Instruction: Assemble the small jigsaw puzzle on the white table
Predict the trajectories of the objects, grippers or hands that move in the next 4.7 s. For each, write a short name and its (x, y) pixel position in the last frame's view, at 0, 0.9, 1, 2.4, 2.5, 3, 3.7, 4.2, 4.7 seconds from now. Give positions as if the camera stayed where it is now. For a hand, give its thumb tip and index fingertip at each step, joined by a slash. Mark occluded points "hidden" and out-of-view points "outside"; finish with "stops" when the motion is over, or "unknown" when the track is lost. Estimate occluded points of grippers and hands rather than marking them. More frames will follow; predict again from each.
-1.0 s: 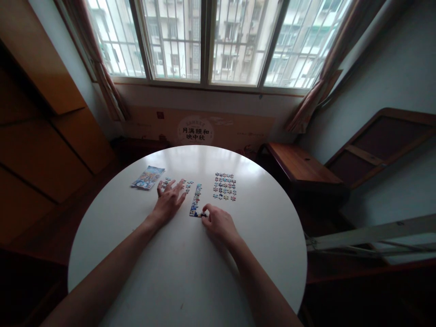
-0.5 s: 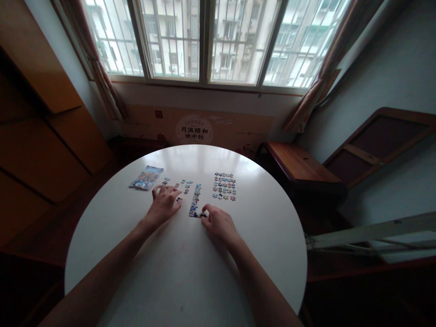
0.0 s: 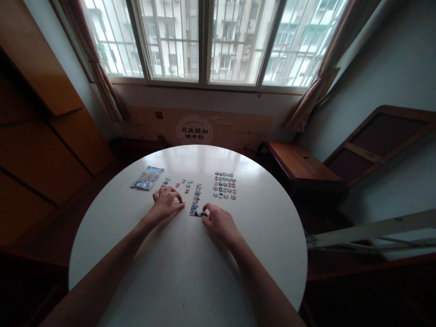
small dark jigsaw piece: (182, 203) (181, 205) (181, 205) (188, 203) (196, 204) (202, 207) (209, 214) stops
left hand: (183, 204)/(181, 202) (181, 206)/(181, 204) (180, 206)/(180, 205) (190, 204)/(193, 202) (196, 205)/(197, 204) (202, 207)/(200, 206) (202, 219)/(206, 217) (203, 220)/(204, 221) (203, 219)/(204, 221)
right hand: (205, 217)/(203, 212) (205, 217)/(203, 212) (204, 217)/(203, 212) (204, 211)/(205, 206) (203, 207)/(204, 205) (200, 208)/(203, 209) (211, 212)/(209, 213) stops

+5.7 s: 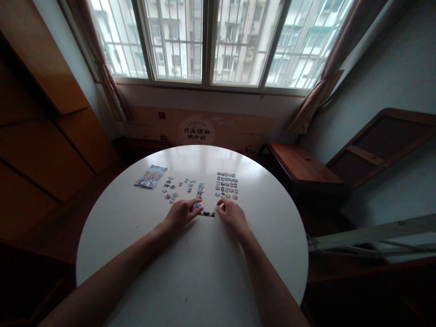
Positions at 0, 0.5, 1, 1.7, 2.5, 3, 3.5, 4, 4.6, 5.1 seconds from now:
small dark blue jigsaw piece: (165, 191) (165, 191) (165, 191) hidden hidden hidden (160, 189) (162, 183) (203, 203) (205, 204)
left hand: (201, 209)/(202, 201) (203, 212)/(203, 208) (203, 212)/(203, 208) (169, 186)/(170, 182) (168, 191)/(165, 191) (159, 190)/(159, 190) (160, 189)/(159, 189) (162, 185)/(164, 181) (201, 204)/(200, 202) (204, 207)/(203, 205)
right hand: (218, 207)/(217, 207) (218, 208)/(217, 208) (218, 208)/(217, 207) (218, 207)/(217, 207) (217, 207)/(217, 207) (217, 208)/(217, 207) (217, 207)/(217, 207) (217, 207)/(217, 207) (205, 208)/(204, 206) (207, 206)/(206, 203)

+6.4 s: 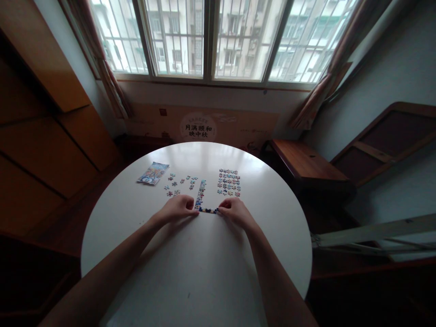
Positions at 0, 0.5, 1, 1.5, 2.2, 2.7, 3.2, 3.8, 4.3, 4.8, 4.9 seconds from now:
left hand: (198, 213)/(189, 212) (198, 212)/(189, 212) (198, 212)/(189, 211) (198, 211)/(189, 211) (198, 211)/(189, 212) (198, 211)/(189, 211) (199, 210)/(190, 215) (193, 205)/(186, 204) (173, 194)/(167, 193) stops

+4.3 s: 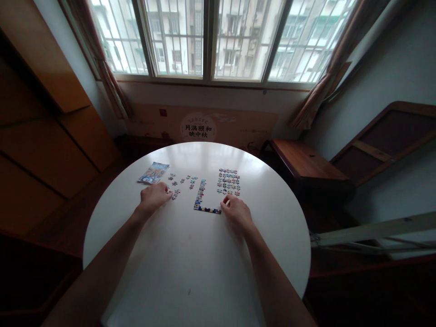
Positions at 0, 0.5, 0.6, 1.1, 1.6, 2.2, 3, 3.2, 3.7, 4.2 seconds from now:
small dark multicolored jigsaw piece: (170, 193) (171, 193) (171, 193) (171, 192) (172, 185) (204, 205) (214, 199) (218, 199) (219, 202) (218, 203)
left hand: (173, 193)/(168, 193) (172, 194)/(168, 194) (173, 195)/(168, 194) (172, 193)/(168, 194) (172, 184)/(169, 188) (203, 206)/(200, 208) (205, 205)/(206, 197) (205, 208)/(206, 196) (205, 210)/(206, 200) (204, 210)/(206, 202)
right hand: (223, 203)/(224, 205) (223, 203)/(224, 205) (222, 203)/(224, 205) (223, 203)/(224, 205) (223, 203)/(224, 205) (206, 204)/(205, 205) (214, 197)/(213, 196) (219, 196)/(219, 196) (220, 201)/(217, 199) (219, 201)/(217, 201)

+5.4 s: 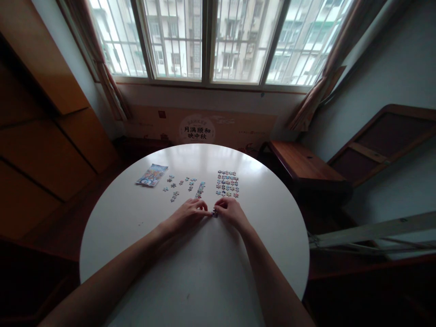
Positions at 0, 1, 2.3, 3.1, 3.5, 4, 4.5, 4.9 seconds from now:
partly assembled jigsaw section: (198, 196) (198, 196) (195, 205) stops
right hand: (216, 207)/(214, 207) (216, 210)/(217, 210) (222, 203)/(223, 204) stops

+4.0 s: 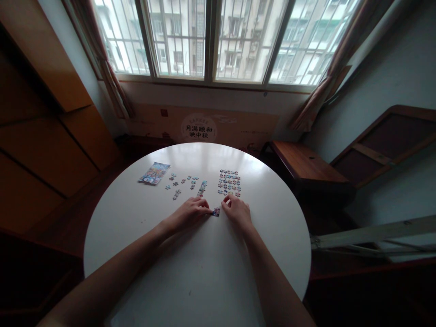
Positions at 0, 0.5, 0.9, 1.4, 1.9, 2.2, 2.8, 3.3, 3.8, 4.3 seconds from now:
small multicolored jigsaw piece: (175, 197) (175, 197) (175, 197) (175, 197) (175, 197) (175, 197) (177, 197) (179, 196) (197, 199) (207, 203)
left hand: (208, 214)/(215, 215) (207, 214)/(214, 214) (207, 213)/(215, 215) (181, 192)/(175, 195) (174, 199)/(170, 198) (173, 198)/(171, 197) (175, 198)/(175, 197) (177, 199)/(177, 198) (197, 202)/(198, 203) (206, 206)/(206, 204)
right hand: (224, 202)/(224, 203) (223, 202)/(224, 203) (223, 202)/(224, 203) (223, 202)/(224, 203) (224, 202)/(224, 203) (223, 202)/(224, 203) (223, 202)/(224, 204) (223, 202)/(224, 203) (212, 202)/(210, 200) (210, 205)/(208, 206)

